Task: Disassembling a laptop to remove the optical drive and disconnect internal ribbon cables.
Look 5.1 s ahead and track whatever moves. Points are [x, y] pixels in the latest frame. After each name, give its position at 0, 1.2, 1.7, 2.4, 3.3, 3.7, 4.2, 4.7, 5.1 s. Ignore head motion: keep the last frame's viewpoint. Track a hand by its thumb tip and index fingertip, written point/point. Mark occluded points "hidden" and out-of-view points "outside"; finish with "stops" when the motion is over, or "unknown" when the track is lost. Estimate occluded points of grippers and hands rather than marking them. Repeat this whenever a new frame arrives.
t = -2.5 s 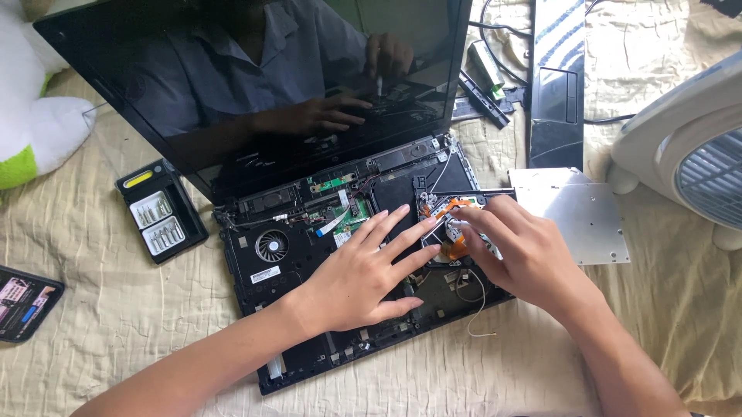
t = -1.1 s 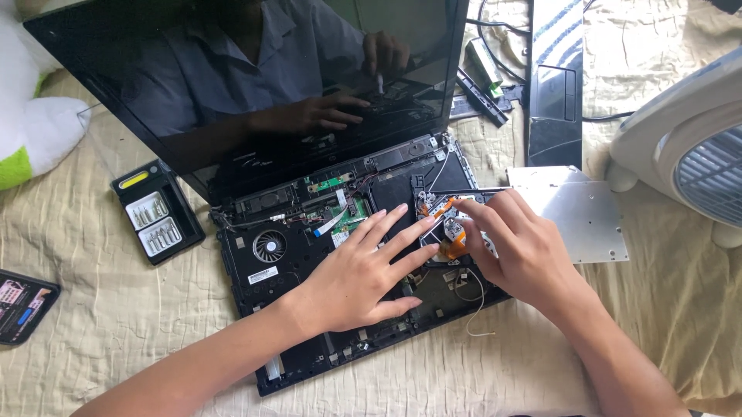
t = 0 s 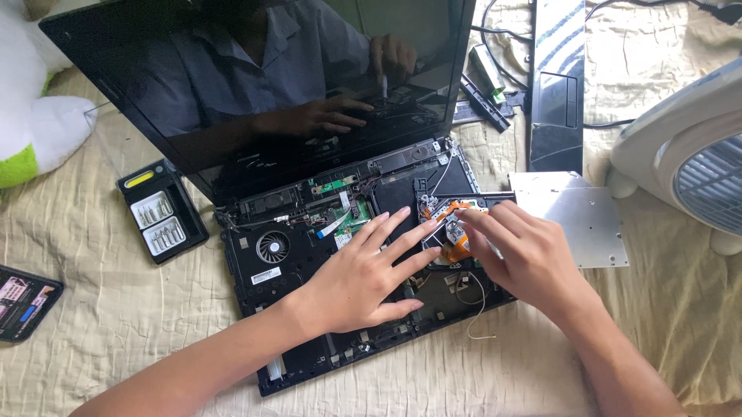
white precision screwdriver: [485, 237] [488, 218] [489, 213] [490, 217] [532, 203] [588, 198] [695, 298] [614, 262] [629, 249]
left hand: [424, 305]/[438, 249] [424, 306]/[437, 253] [423, 304]/[438, 252] [424, 305]/[437, 251] [418, 288]/[426, 248] [423, 281]/[429, 233] [439, 215]/[410, 160] [441, 228]/[409, 157] [444, 225]/[414, 197]
right hand: [472, 225]/[461, 215] [470, 223]/[461, 200] [470, 217]/[462, 195] [469, 221]/[460, 198] [509, 203]/[512, 167] [567, 192]/[578, 185] [668, 266]/[656, 259] [611, 231]/[588, 255] [628, 216]/[602, 236]

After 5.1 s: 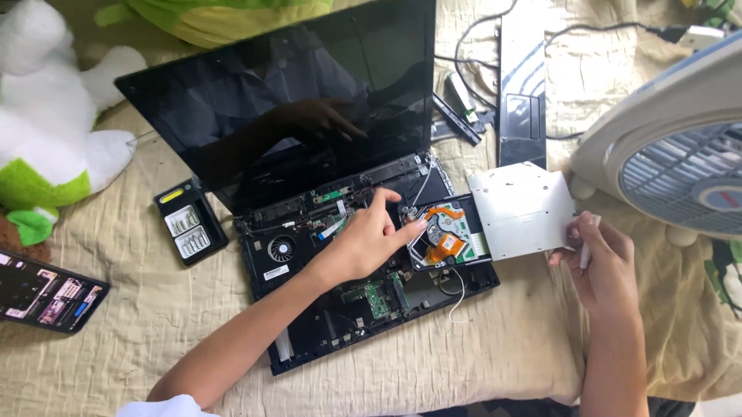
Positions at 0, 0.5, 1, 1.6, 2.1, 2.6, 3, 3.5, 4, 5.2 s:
optical drive with orange ribbon cables and silver casing: [485, 224] [383, 163] [338, 126] [359, 143] [339, 144] [350, 147] [351, 149] [358, 154] [371, 159] [345, 144]
white precision screwdriver: [588, 242] [507, 165] [520, 56] [421, 124] [388, 125] [384, 129] [383, 131] [404, 128] [402, 154] [386, 159]
left hand: [423, 224]/[401, 202] [252, 169]/[305, 148] [236, 133]/[286, 96] [292, 156]/[332, 150] [278, 152]/[331, 138] [282, 159]/[336, 148] [280, 156]/[335, 144] [341, 205]/[334, 173] [353, 200]/[341, 168] [339, 191]/[334, 167]
right hand: [585, 214]/[566, 232] [497, 132]/[487, 144] [506, 41]/[502, 80] [411, 119]/[422, 122] [364, 126]/[382, 125] [359, 128]/[377, 129] [355, 136]/[376, 134] [374, 131]/[400, 125] [371, 159]/[377, 146] [372, 155]/[366, 131]

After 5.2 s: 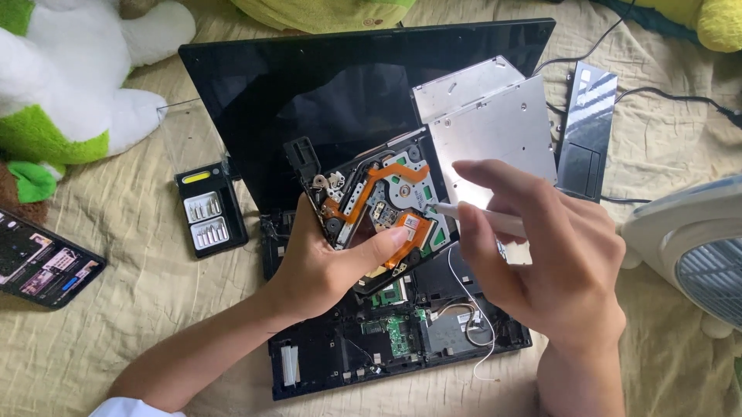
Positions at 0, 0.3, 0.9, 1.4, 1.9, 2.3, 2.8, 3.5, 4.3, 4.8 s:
optical drive with orange ribbon cables and silver casing: [436, 189] [434, 188] [428, 183] [437, 185] [441, 186] [441, 187] [443, 191] [446, 196] [454, 205] [456, 205]
left hand: [404, 233]/[402, 203] [404, 232]/[396, 199] [399, 233]/[386, 199] [407, 231]/[412, 213] [413, 241]/[423, 224] [411, 241]/[419, 231] [415, 244]/[422, 235] [415, 244]/[428, 225] [426, 253]/[442, 214] [425, 252]/[436, 190]
right hand: [466, 209]/[463, 179] [468, 207]/[458, 181] [457, 205]/[461, 177] [468, 196]/[475, 167] [470, 198]/[478, 182] [478, 205]/[477, 182] [466, 208]/[481, 191] [473, 206]/[469, 200] [487, 199]/[483, 196] [480, 203]/[477, 197]

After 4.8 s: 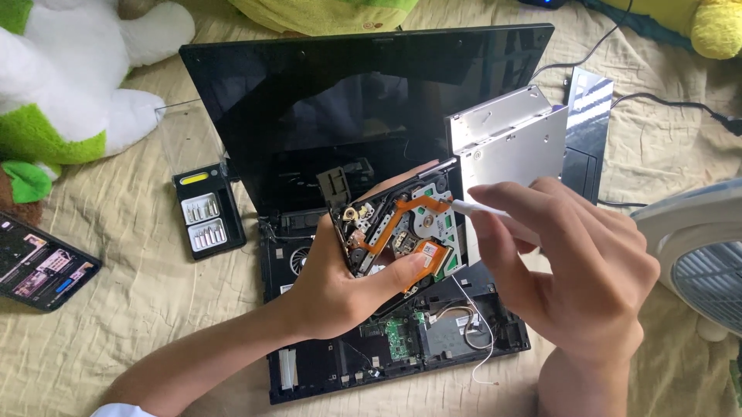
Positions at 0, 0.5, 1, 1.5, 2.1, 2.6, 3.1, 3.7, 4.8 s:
white precision screwdriver: [496, 218] [502, 222] [526, 224] [512, 216] [500, 213] [510, 218] [492, 236] [487, 233] [471, 250]
left hand: [427, 256]/[438, 194] [428, 255]/[431, 172] [432, 254]/[438, 182] [429, 258]/[435, 176] [431, 259]/[443, 217] [436, 259]/[450, 207] [431, 257]/[439, 183] [427, 256]/[436, 181] [431, 255]/[442, 197]
right hand: [483, 207]/[479, 201] [475, 214]/[490, 181] [519, 201]/[522, 185] [500, 207]/[499, 181] [496, 202]/[486, 184] [496, 191]/[494, 182] [474, 219]/[475, 199] [474, 216]/[468, 206] [451, 231]/[448, 220]

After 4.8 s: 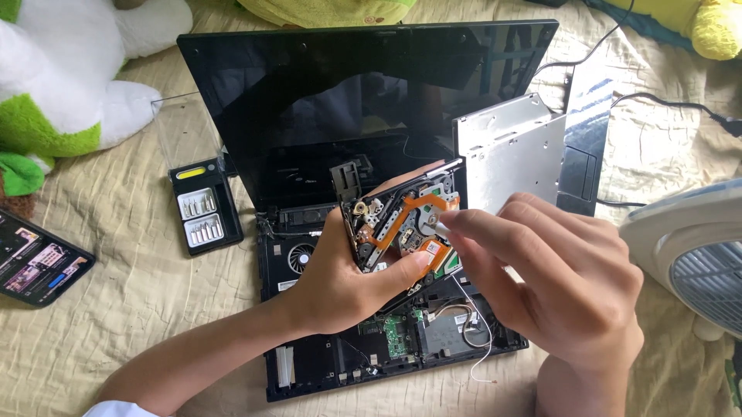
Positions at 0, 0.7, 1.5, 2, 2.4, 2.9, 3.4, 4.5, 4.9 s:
white precision screwdriver: [475, 246] [471, 239] [482, 233] [478, 224] [480, 225] [483, 223] stops
left hand: [434, 250]/[445, 193] [434, 251]/[445, 183] [435, 255]/[441, 173] [435, 253]/[453, 207] [433, 253]/[449, 212] [433, 252]/[444, 183] [436, 254]/[447, 226] [439, 255]/[450, 206] [437, 257]/[435, 267]
right hand: [455, 227]/[453, 215] [461, 262]/[457, 217] [489, 220]/[477, 211] [493, 208]/[469, 208] [471, 218]/[466, 205] [476, 219]/[457, 211] [495, 216]/[458, 207] [489, 210]/[470, 195] [470, 217]/[467, 197]

